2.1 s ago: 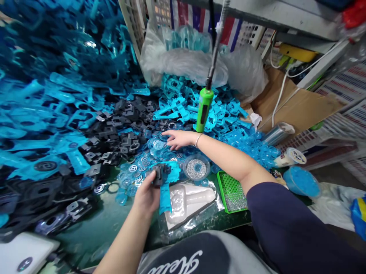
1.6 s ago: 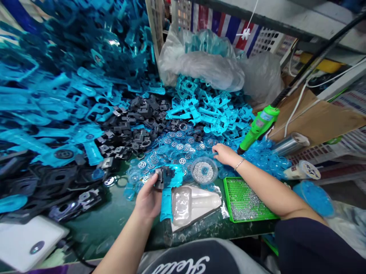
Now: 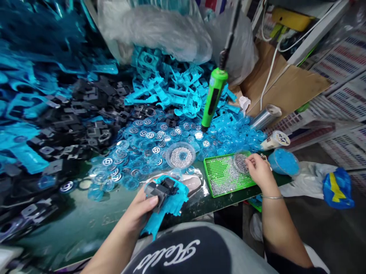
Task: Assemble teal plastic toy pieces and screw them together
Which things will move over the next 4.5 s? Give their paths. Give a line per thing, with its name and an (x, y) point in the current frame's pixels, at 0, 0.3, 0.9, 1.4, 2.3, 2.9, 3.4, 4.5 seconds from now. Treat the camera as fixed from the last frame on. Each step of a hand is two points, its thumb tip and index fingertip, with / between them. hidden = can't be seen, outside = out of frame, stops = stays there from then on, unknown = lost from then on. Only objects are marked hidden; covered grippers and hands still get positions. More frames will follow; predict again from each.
teal toy body with black insert: (166, 198) (167, 200) (165, 215) (167, 219) (153, 218) (152, 221) hidden (143, 209)
translucent blue disc: hidden hidden (185, 188) (168, 188) (165, 181) (173, 196) (171, 208) hidden
left hand: (159, 196)/(169, 179) (161, 198)/(171, 179) (165, 231)/(178, 201) (166, 252)/(182, 206) (151, 239)/(172, 199) (155, 239)/(163, 221) unknown
right hand: (246, 161)/(244, 162) (246, 162)/(244, 162) (195, 185)/(188, 189) (181, 184)/(182, 180) (183, 186)/(173, 189) (178, 198)/(175, 188) (174, 220)/(177, 210) (172, 195)/(171, 195)

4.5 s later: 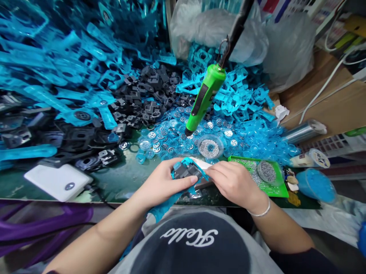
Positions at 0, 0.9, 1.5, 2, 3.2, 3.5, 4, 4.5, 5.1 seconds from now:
teal toy body with black insert: (186, 177) (183, 173) (189, 167) (192, 174) stops
left hand: (199, 176)/(198, 168) (192, 190)/(191, 146) (177, 161)/(174, 165) (181, 171)/(183, 165) (143, 93)/(126, 85) (127, 84)/(111, 79) (115, 86)/(94, 83) (117, 84)/(85, 76) (106, 86)/(102, 86)
right hand: (210, 174)/(206, 175) (194, 198)/(187, 161) (204, 172)/(197, 162) (216, 173)/(214, 163) (223, 176)/(222, 166) (223, 178)/(217, 173) (223, 176)/(216, 171) (221, 177)/(215, 171) (218, 175)/(213, 168)

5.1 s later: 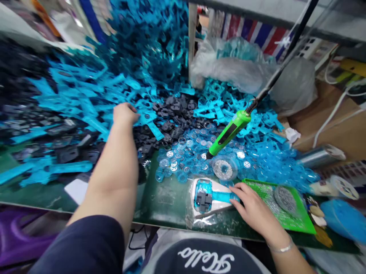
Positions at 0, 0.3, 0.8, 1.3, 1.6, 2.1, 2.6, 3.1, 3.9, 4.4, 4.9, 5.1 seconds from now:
teal toy body with black insert: (208, 196) (206, 197) (206, 196) (204, 204) stops
teal toy cover with round emblem: hidden (131, 99) (214, 175) (206, 192) (210, 193) (210, 194) (210, 194) (216, 197) (216, 196) (208, 192) (206, 193) (205, 193)
left hand: (139, 113)/(136, 113) (115, 95)/(125, 94) (195, 164)/(195, 153) (197, 190)/(199, 177) (203, 199)/(212, 183) (224, 169)/(222, 169) (220, 165)/(221, 166) (220, 190)/(221, 193) (218, 188)/(217, 191) (219, 165)/(220, 165) (209, 161)/(211, 160) (201, 170)/(200, 168)
right hand: (234, 198)/(228, 190) (223, 188)/(217, 183) (221, 189)/(216, 177) (220, 200)/(213, 191) (224, 184)/(218, 184) (228, 169)/(228, 172) (237, 187)/(233, 187) (232, 197)/(228, 202) (226, 172)/(226, 173) (231, 167)/(227, 168) (216, 197)/(216, 200) (212, 208)/(209, 211)

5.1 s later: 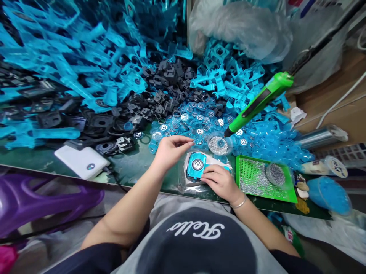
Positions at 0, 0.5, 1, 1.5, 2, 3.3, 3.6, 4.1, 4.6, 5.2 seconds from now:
green electric screwdriver: (259, 103) (259, 103) (263, 115) (265, 151) (263, 147) (264, 153) (244, 146) (258, 160) (250, 144) (204, 125)
white power bank: (82, 161) (82, 161) (82, 161) (82, 161) (78, 159) (67, 154) stops
left hand: (194, 143)/(194, 141) (195, 154)/(194, 154) (193, 154)/(194, 155) (191, 161)/(193, 152) (116, 168)/(102, 157) (199, 171)/(204, 158) stops
right hand: (203, 179)/(200, 181) (232, 132)/(236, 123) (249, 131)/(244, 115) (259, 173)/(234, 160) (268, 170)/(234, 158) (264, 182)/(225, 164) (244, 168)/(217, 159) (257, 186)/(214, 170) (251, 169)/(206, 160) (200, 139)/(186, 143)

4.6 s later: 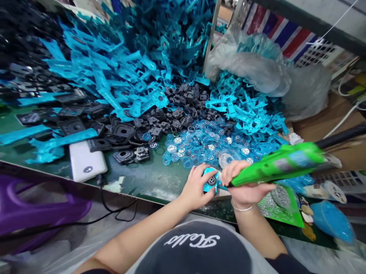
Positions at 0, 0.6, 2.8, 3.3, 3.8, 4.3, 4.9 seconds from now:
green electric screwdriver: (277, 165) (228, 141) (295, 139) stops
teal toy body shell: hidden hidden hidden (257, 181) (189, 171) (196, 161) (210, 174)
black plastic mechanism block: hidden hidden hidden hidden hidden (225, 150) (217, 170)
left hand: (211, 188)/(216, 173) (213, 187)/(215, 175) (188, 206)/(190, 196) (228, 190)/(230, 164) (178, 160)/(191, 159) (182, 153)/(199, 150) (208, 159)/(213, 165)
right hand: (278, 186)/(232, 175) (228, 156)/(208, 158) (263, 116)/(266, 114) (269, 178)/(271, 175) (188, 124)/(186, 119) (216, 157)/(220, 143) (224, 182)/(214, 178)

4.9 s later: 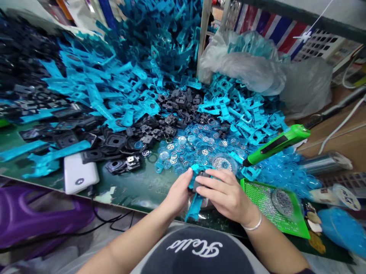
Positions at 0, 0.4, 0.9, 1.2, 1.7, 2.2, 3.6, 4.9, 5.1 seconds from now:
green electric screwdriver: (276, 145) (276, 145) (276, 145) (276, 145) (276, 145) (276, 145) (299, 188) (307, 187) (311, 195)
teal toy body shell: (196, 185) (194, 178) (198, 170) (199, 174) (209, 173) (210, 175) (223, 196) stops
black plastic mechanism block: (202, 181) (207, 175) (207, 175) (203, 180) (212, 179) (209, 180) (221, 188) stops
left hand: (194, 169)/(201, 174) (195, 164)/(198, 175) (197, 160)/(198, 176) (195, 167)/(208, 165) (202, 164)/(216, 161) (205, 163)/(209, 171) (232, 190)/(225, 189) (233, 191)/(228, 191) (232, 193)/(228, 192)
right hand: (209, 194)/(197, 191) (202, 188)/(212, 167) (209, 185)/(210, 173) (212, 188)/(204, 179) (215, 190)/(216, 171) (209, 190)/(212, 166) (286, 206)/(264, 190) (314, 214)/(258, 186) (304, 219)/(254, 190)

